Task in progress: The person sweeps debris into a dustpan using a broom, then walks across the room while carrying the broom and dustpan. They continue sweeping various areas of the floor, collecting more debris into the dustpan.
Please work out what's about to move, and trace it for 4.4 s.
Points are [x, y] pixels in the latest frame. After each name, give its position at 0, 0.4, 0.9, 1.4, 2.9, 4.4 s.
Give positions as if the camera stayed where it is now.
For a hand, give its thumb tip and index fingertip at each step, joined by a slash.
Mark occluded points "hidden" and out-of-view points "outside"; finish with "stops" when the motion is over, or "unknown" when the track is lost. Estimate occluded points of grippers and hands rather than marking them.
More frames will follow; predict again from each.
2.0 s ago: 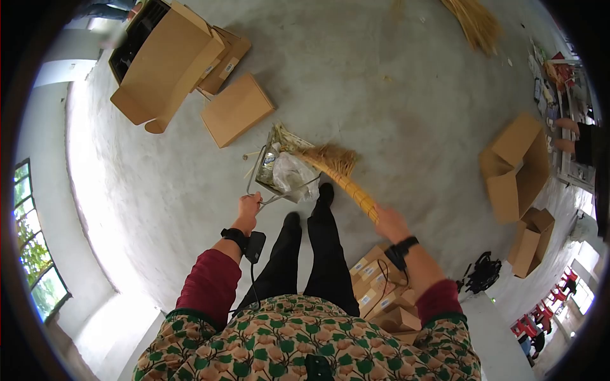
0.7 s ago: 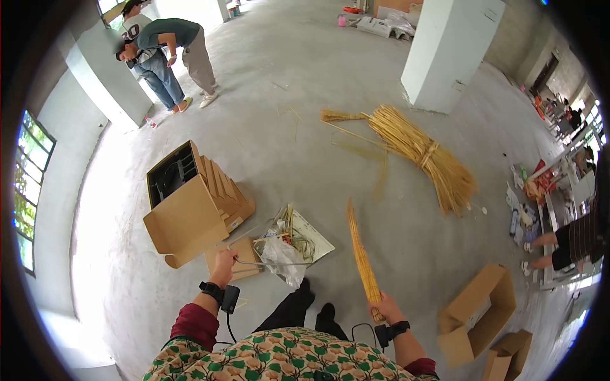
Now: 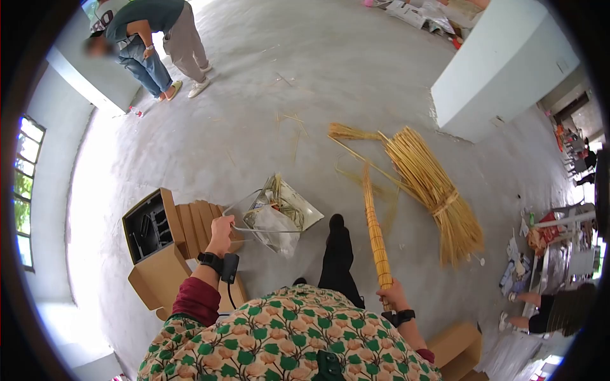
straw broom with bound yellow handle: [374, 227] [296, 119] [338, 57] [346, 34] outside outside
metal dustpan with wire handle and debris: [278, 211] [270, 135] [279, 65] [280, 35] outside outside
left hand: [232, 219]/[231, 224] [225, 148]/[226, 153] [240, 68]/[239, 70] [256, 32]/[255, 35] outside outside
right hand: [378, 293]/[383, 285] [347, 165]/[342, 157] [349, 78]/[351, 78] [350, 41]/[350, 43] outside outside

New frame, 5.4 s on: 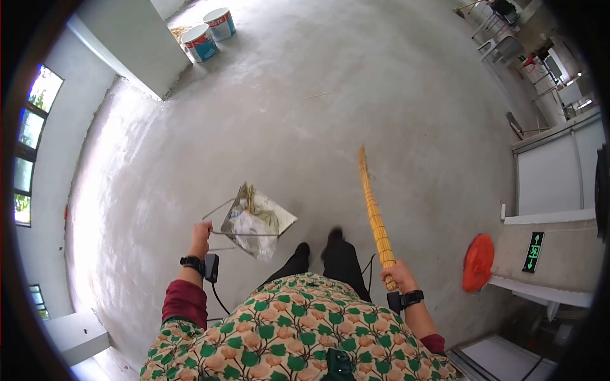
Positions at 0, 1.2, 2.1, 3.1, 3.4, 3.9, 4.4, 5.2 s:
straw broom with bound yellow handle: [373, 211] [323, 94] [388, 44] [419, 37] [398, 6] [436, 19] [416, 1] outside
metal dustpan with wire handle and debris: [254, 221] [292, 92] [320, 68] [353, 13] [371, 10] [380, 4] outside outside
left hand: [211, 220]/[211, 227] [269, 102]/[270, 105] [270, 50]/[269, 53] outside outside outside outside outside
right hand: [383, 271]/[385, 266] [356, 103]/[351, 102] [404, 67]/[400, 66] [421, 43]/[421, 45] [417, 20]/[412, 21] [440, 24]/[439, 26] [430, 8]/[427, 9] [432, 1]/[431, 3]

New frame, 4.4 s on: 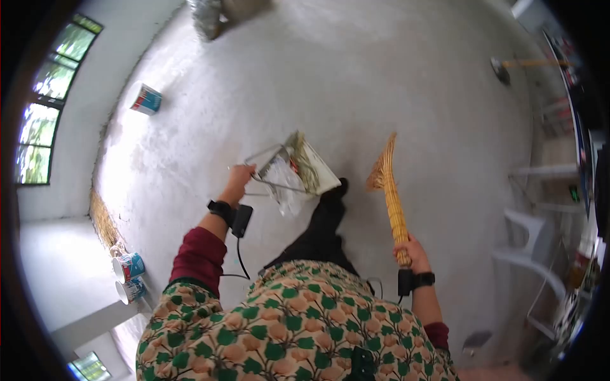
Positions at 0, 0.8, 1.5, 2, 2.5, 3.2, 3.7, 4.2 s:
straw broom with bound yellow handle: [391, 192] [452, 149] [455, 32] outside [488, 2] outside [529, 24] [529, 10]
metal dustpan with wire handle and debris: [295, 171] [312, 106] [348, 17] outside outside outside outside [514, 10]
left hand: [252, 172]/[251, 176] [266, 92]/[264, 100] [317, 3]/[315, 5] outside outside outside outside outside
right hand: [395, 252]/[396, 240] [449, 183]/[450, 178] [453, 48]/[455, 51] [449, 3]/[448, 6] [488, 6]/[489, 10] outside [529, 24]/[528, 25] [534, 17]/[533, 18]

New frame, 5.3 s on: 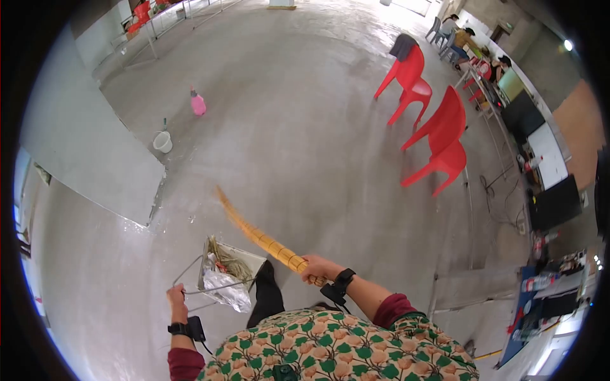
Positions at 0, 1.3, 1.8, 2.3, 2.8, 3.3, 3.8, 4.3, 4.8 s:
straw broom with bound yellow handle: [259, 237] [283, 64] [279, 42] [297, 31] [296, 20] [309, 14] [314, 9] [318, 2] [331, 4]
metal dustpan with wire handle and debris: [228, 272] [231, 80] [240, 55] [251, 40] [264, 28] [275, 22] [284, 16] [296, 10] [303, 6]
left hand: [181, 286]/[182, 291] [202, 75]/[200, 76] [214, 49]/[213, 49] [232, 34]/[231, 33] [245, 22]/[244, 21] [259, 15]/[259, 15] [269, 9]/[268, 9] [283, 4]/[282, 3] outside
right hand: [304, 277]/[301, 271] [287, 77]/[289, 79] [282, 50]/[283, 52] [294, 36]/[296, 37] [296, 23]/[297, 25] [306, 16]/[307, 17] [313, 11]/[314, 11] [319, 3]/[320, 5] [328, 5]/[329, 6]

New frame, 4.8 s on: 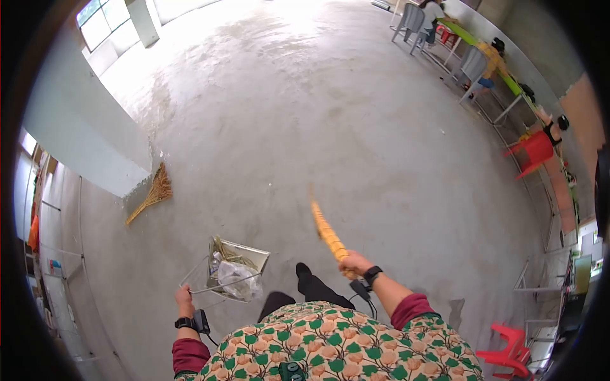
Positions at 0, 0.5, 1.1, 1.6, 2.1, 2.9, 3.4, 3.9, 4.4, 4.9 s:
straw broom with bound yellow handle: [326, 231] [251, 154] [274, 89] [252, 60] [283, 37] [287, 21] [267, 11] [280, 7] [271, 6] [272, 2]
metal dustpan with wire handle and debris: [235, 270] [219, 197] [209, 134] [214, 107] [219, 76] [228, 51] [230, 40] [237, 28] [239, 20] [242, 17]
left hand: [185, 284]/[187, 289] [177, 209]/[179, 215] [174, 144]/[174, 146] [180, 110]/[181, 111] [188, 77]/[187, 78] [205, 49]/[205, 49] [208, 37]/[208, 38] [220, 26]/[219, 27] [223, 18]/[223, 18] [227, 15]/[227, 15]
right hand: [340, 269]/[340, 261] [288, 184]/[284, 177] [286, 105]/[287, 103] [267, 69]/[267, 69] [285, 43]/[286, 43] [284, 25]/[287, 25] [272, 14]/[273, 14] [279, 8]/[280, 9] [274, 6]/[275, 7] [273, 2]/[274, 3]

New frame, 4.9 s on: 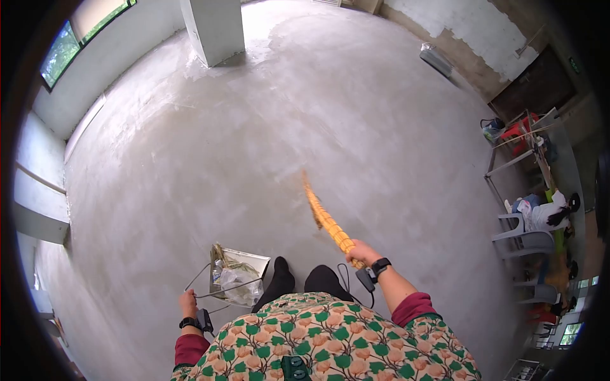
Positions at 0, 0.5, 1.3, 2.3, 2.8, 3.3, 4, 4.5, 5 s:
straw broom with bound yellow handle: [326, 219] [325, 172] [221, 127] [123, 269] [100, 292] [140, 344] outside outside outside
metal dustpan with wire handle and debris: [236, 275] [207, 223] [170, 247] [159, 266] [158, 302] [162, 321] [182, 357] outside outside
left hand: [191, 290]/[194, 297] [172, 258]/[177, 265] [169, 268]/[175, 272] [177, 282]/[178, 282] [173, 297]/[175, 296] [177, 312]/[175, 308] [186, 349]/[186, 344] outside/[205, 378] outside
right hand: [348, 261]/[346, 251] [346, 205]/[344, 199] [235, 123]/[238, 124] [108, 217]/[110, 230] [87, 256]/[90, 263] [106, 319]/[117, 327] [115, 370]/[123, 375] outside outside

